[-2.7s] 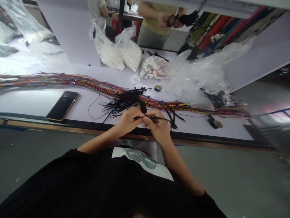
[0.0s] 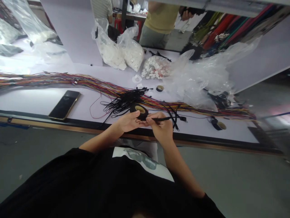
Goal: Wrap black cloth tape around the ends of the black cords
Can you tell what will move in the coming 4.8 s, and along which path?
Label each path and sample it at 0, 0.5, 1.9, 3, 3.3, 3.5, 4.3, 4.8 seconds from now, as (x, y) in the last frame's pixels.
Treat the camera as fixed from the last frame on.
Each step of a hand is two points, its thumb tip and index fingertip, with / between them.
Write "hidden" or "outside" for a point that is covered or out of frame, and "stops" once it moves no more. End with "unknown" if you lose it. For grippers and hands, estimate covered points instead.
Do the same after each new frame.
black cloth tape roll: (139, 111) (140, 127) (143, 108) (146, 129) (149, 121) (147, 121) (143, 126) (149, 115)
black cord with connector: (162, 119) (167, 118) (177, 123) (165, 119) (152, 101) (150, 101) (138, 109) (142, 107)
left hand: (143, 109)/(146, 114) (148, 125)/(146, 119) (140, 112)/(140, 117) (146, 121)/(144, 122) (143, 116)/(140, 119) (142, 117)/(140, 120) (138, 125)/(135, 129) (140, 124)/(136, 128)
right hand: (148, 117)/(149, 120) (150, 114)/(152, 119) (147, 117)/(148, 121) (145, 116)/(148, 120) (143, 120)/(142, 115) (144, 119)/(143, 118) (141, 125)/(140, 124) (148, 117)/(147, 109)

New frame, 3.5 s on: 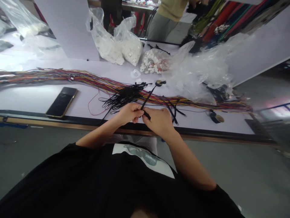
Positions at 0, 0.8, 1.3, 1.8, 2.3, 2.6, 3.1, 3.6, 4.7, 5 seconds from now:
black cloth tape roll: (147, 116) (143, 121) (149, 110) (151, 106) (151, 106) (151, 106) (151, 106) (150, 107) (151, 114) (154, 114)
black cord with connector: (150, 96) (138, 105) (141, 102) (161, 110) (177, 105) (176, 112) hidden hidden hidden hidden
black cord with connector: hidden hidden hidden hidden hidden (133, 91) (145, 105) (139, 104) (142, 110) (144, 105)
left hand: (142, 112)/(140, 115) (138, 121)/(135, 125) (140, 119)/(136, 123) (141, 117)/(137, 118) (142, 114)/(143, 108) (132, 95)/(132, 95) (134, 109)/(135, 111) (137, 107)/(137, 106) (144, 112)/(144, 113) (143, 108)/(144, 106)
right hand: (144, 114)/(143, 114) (141, 121)/(140, 119) (148, 113)/(146, 105) (145, 110)/(146, 116) (165, 110)/(170, 116) (173, 110)/(178, 108) (151, 98)/(148, 101) (149, 115)/(146, 104) (147, 113)/(144, 108) (153, 110)/(149, 110)

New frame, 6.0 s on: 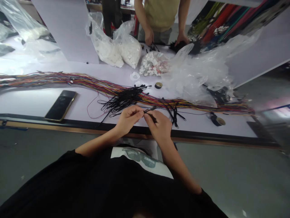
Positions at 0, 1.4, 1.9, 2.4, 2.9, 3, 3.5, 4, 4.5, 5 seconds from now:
black cloth tape roll: (152, 118) (139, 113) (136, 110) (141, 117) (133, 107) (133, 107) (137, 109) (132, 106) (139, 111) (134, 106)
black cord with connector: (145, 111) (145, 115) (147, 116) (146, 115) (149, 116) (151, 115) (147, 115) (151, 115) (151, 113) (156, 113)
left hand: (145, 111)/(142, 115) (140, 117)/(140, 118) (138, 107)/(140, 114) (141, 116)/(140, 116) (142, 111)/(138, 109) (142, 113)/(138, 112) (138, 115)/(138, 116) (141, 110)/(137, 115) (139, 114)/(138, 116) (142, 112)/(140, 114)

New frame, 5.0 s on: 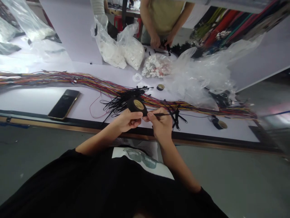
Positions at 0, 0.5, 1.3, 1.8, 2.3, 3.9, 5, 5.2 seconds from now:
black cloth tape roll: (137, 107) (143, 113) (136, 112) (145, 116) (139, 108) (142, 123) (136, 111) (135, 109)
black cord with connector: (158, 114) (157, 113) (161, 114) (161, 114) (164, 120) (166, 116) (164, 115) (164, 113)
left hand: (145, 113)/(143, 115) (145, 116)/(143, 118) (146, 127)/(143, 120) (145, 118)/(144, 118) (147, 117)/(143, 111) (144, 116)/(141, 120) unknown

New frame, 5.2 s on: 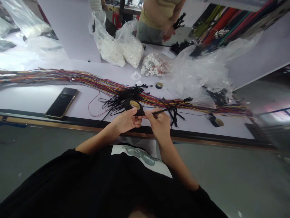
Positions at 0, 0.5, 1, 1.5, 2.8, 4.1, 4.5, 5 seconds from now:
black cloth tape roll: (134, 107) (145, 124) (144, 106) (145, 117) (143, 111) (142, 107) stops
black cord with connector: (163, 111) (166, 112) (163, 111) (155, 100) (136, 105) (147, 107) (157, 107) (171, 109)
left hand: (145, 111)/(144, 118) (145, 120)/(142, 116) (143, 113)/(142, 114) (137, 113)/(136, 116) (135, 117)/(135, 121) (133, 118)/(128, 121) (136, 117)/(136, 113) (131, 95)/(130, 96)
right hand: (145, 110)/(147, 117) (146, 112)/(150, 116) (146, 109)/(147, 115) (140, 118)/(137, 110) (138, 117)/(137, 116) (136, 110)/(137, 115) (149, 110)/(155, 118) (164, 109)/(165, 108)

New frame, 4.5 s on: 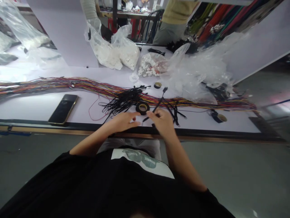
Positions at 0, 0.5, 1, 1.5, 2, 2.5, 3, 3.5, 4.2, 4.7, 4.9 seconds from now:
black cloth tape roll: (143, 108) (143, 108) (143, 108) (143, 108) (140, 110) (143, 112) (149, 118) (145, 111) (139, 101) (143, 128) (142, 115)
black cord with connector: (156, 107) (171, 108) hidden hidden hidden hidden hidden hidden hidden hidden hidden
black cord with connector: hidden (133, 95) (139, 104) (138, 108) (132, 106) (135, 110) (138, 107) (142, 109) (142, 113) stops
left hand: (136, 118)/(136, 115) (130, 96)/(129, 98) (131, 111)/(132, 113) (138, 111)/(134, 114) (135, 110)/(135, 107) (136, 113)/(137, 115) (136, 110)/(137, 108) (138, 112)/(139, 112) (142, 114)/(138, 113) (141, 116)/(138, 115) (139, 114)/(138, 113)
right hand: (148, 111)/(155, 118) (164, 108)/(165, 107) (141, 96)/(145, 102) (144, 106)/(143, 100) (140, 115)/(139, 112) (139, 116)/(141, 111) (145, 112)/(143, 115) (140, 111)/(140, 118) (142, 110)/(136, 105) (143, 108)/(142, 112) (142, 109)/(142, 112)

